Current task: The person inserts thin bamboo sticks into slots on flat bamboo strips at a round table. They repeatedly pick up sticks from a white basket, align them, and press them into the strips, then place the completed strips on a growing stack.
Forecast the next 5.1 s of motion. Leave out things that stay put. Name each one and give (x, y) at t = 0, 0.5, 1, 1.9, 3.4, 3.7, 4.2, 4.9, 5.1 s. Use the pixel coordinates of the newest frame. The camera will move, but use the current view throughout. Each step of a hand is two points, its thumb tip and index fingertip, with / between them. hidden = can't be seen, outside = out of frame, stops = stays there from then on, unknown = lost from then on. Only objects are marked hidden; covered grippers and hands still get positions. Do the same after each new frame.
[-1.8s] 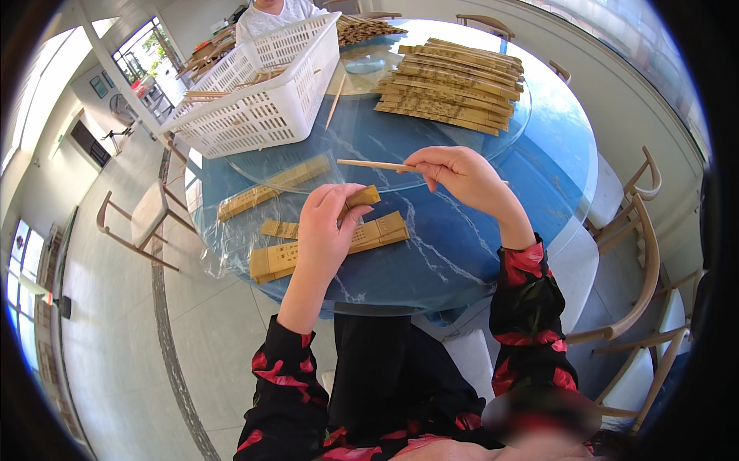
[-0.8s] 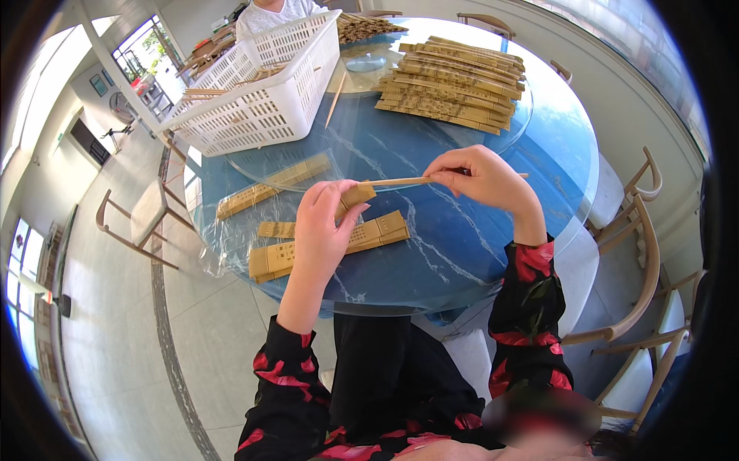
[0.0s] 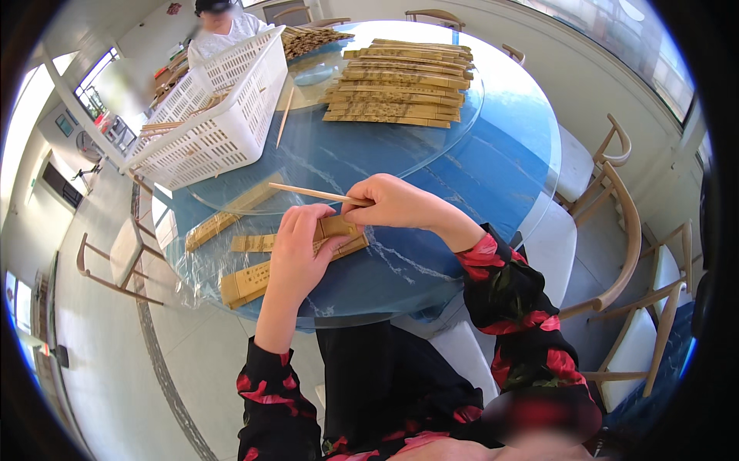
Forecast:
tan printed chopstick sleeve: (294, 237) (294, 244) (287, 253) (276, 248) (275, 254) (263, 253) (252, 237) (239, 223) (245, 225)
thin bamboo stick: (350, 199) (340, 212) (332, 212) (400, 191) (368, 212) (329, 217) (330, 217) hidden hidden
left hand: (341, 236)/(327, 213) (333, 237)/(320, 223) (322, 237)/(315, 224) (325, 225)/(312, 215) (323, 222)/(323, 219) (306, 217)/(305, 215) (318, 214)/(314, 217) (254, 210)/(277, 209) (263, 212)/(280, 212)
right hand: (351, 219)/(352, 220) (342, 226)/(346, 226) (330, 226)/(342, 223) (389, 191)/(384, 195) (342, 226)/(344, 211) (353, 214)/(356, 201) (342, 218)/(345, 222) (338, 220)/(328, 234) (338, 212)/(320, 215)

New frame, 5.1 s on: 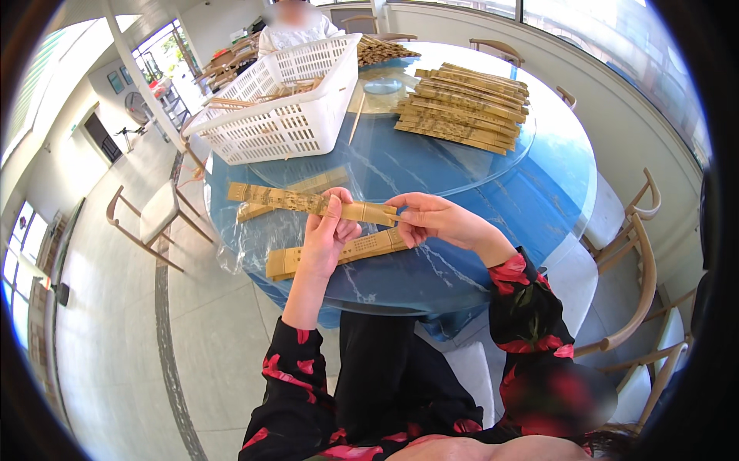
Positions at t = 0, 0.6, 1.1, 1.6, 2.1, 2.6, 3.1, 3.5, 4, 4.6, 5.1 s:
tan printed chopstick sleeve: (312, 204) (328, 194) (313, 199) (315, 205) (325, 224) (310, 230) (295, 225) (298, 227) (295, 221) (285, 227) (281, 228)
thin bamboo stick: hidden hidden hidden hidden hidden hidden hidden hidden (315, 56) (480, 142) (392, 194)
left hand: (333, 195)/(348, 199) (351, 214)/(357, 187) (364, 219)/(375, 198) (372, 208)/(379, 212) (372, 218)/(381, 218) (372, 220)/(381, 221) (349, 213)/(358, 214) (343, 214)/(352, 214) (337, 211)/(348, 211) (328, 217)/(338, 214) (318, 217)/(330, 213)
right hand: (402, 211)/(382, 211) (402, 221)/(379, 204) (400, 217)/(398, 224) (401, 211)/(399, 225) (305, 86)/(311, 83) (302, 118)/(304, 117) (305, 129)/(306, 128) (301, 115)/(299, 116) (341, 2)/(330, 4) (540, 46)/(507, 59) (378, 188)/(379, 194)

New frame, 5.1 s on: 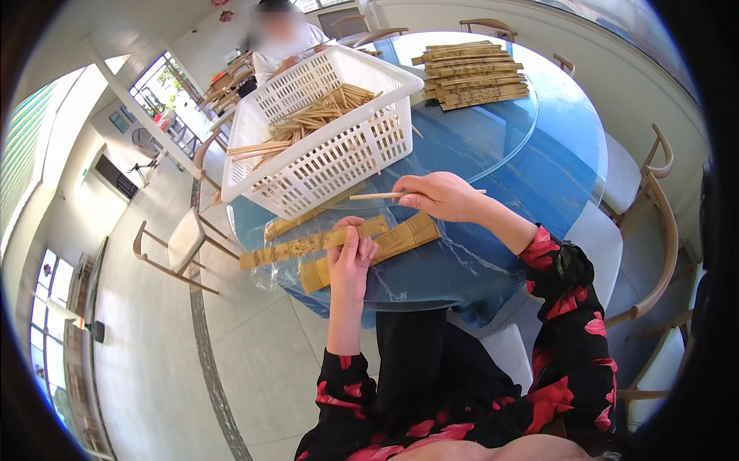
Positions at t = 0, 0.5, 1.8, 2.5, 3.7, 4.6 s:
tan printed chopstick sleeve: (314, 242) (311, 245) (295, 255) (302, 249) (298, 250) (309, 231)
thin bamboo stick: (416, 194) (432, 192) (395, 204) (372, 222) (364, 222) (384, 229)
white plastic basket: (323, 133) (323, 133) (323, 133) (353, 131) (303, 100) (303, 100)
left hand: (348, 227)/(359, 221) (330, 231)/(342, 224) (324, 234)/(333, 226) (335, 231)/(344, 222) (326, 234)/(337, 226) (359, 232)/(363, 225)
right hand: (401, 190)/(403, 195) (418, 198)/(412, 198) (425, 176)/(430, 183) (404, 175)/(400, 155) (408, 185)/(405, 201) (392, 226)/(392, 224)

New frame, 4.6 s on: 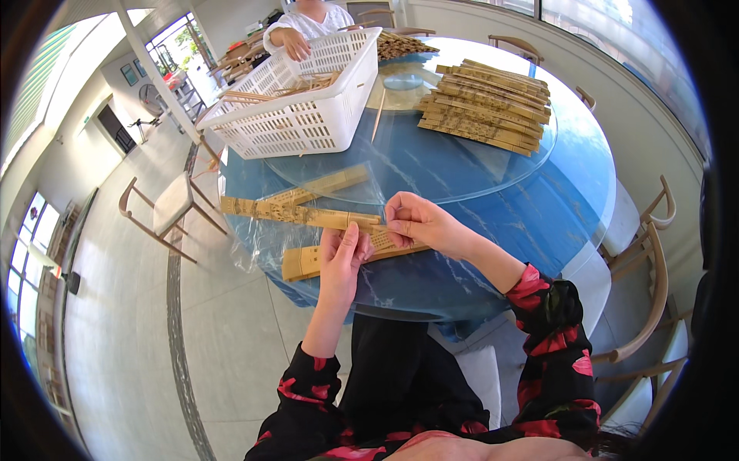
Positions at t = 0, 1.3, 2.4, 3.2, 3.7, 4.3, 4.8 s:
tan printed chopstick sleeve: (300, 214) (327, 221) (486, 114) (486, 100) stops
thin bamboo stick: hidden hidden hidden hidden hidden (291, 80) (268, 101)
left hand: (353, 224)/(358, 218) (256, 206)/(262, 204) (322, 204)/(336, 199) (279, 98)/(276, 95) (279, 112)/(276, 113) (279, 96)/(277, 95) (261, 117)/(254, 119)
right hand: (389, 224)/(390, 222) (393, 223)/(371, 215) (498, 136)/(500, 120) (437, 193)/(431, 168) (435, 208)/(426, 189) (426, 217)/(418, 204) (423, 207)/(415, 190)

